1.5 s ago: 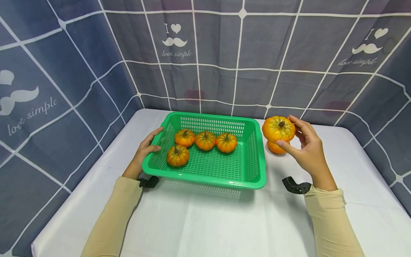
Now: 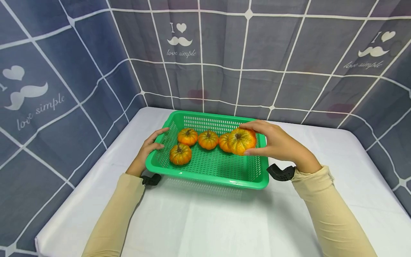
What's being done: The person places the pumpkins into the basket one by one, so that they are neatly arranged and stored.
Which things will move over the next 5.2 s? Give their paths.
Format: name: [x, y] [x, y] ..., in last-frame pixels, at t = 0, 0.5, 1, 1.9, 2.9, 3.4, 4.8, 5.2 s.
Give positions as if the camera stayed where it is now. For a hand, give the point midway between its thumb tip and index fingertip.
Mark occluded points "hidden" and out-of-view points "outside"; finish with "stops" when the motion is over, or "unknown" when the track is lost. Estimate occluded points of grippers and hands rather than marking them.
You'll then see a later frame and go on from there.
small yellow-orange pumpkin: [242, 141] [231, 148] [221, 152] [211, 158] [203, 158] stops
right hand: [242, 141] [231, 148] [220, 151] [209, 158] [202, 156] [206, 152] [228, 134] [237, 131]

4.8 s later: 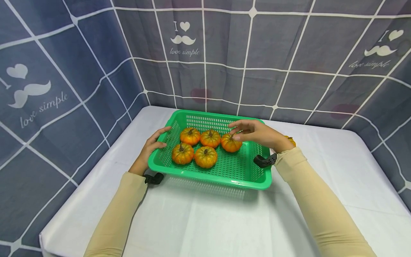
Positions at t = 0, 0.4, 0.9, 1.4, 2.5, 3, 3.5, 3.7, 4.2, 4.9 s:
right hand: [231, 134] [240, 131] [252, 130] [261, 130] [294, 130] [298, 136] [298, 140] [296, 140] [294, 143] [290, 145]

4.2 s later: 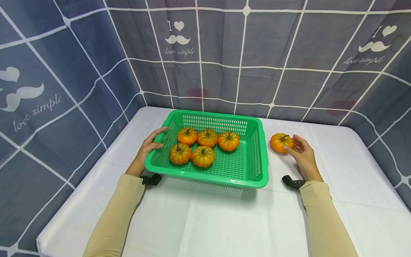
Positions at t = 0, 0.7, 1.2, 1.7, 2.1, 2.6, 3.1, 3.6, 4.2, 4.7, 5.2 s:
small orange pumpkin: [281, 143] [282, 143] [282, 143] [283, 142] [283, 138] [285, 132] [280, 128] [269, 130] [253, 137] [243, 145] [236, 151]
right hand: [291, 141] [287, 142] [288, 142] [289, 141] [290, 138] [291, 132] [286, 128] [275, 132] [260, 139] [248, 145] [239, 150]

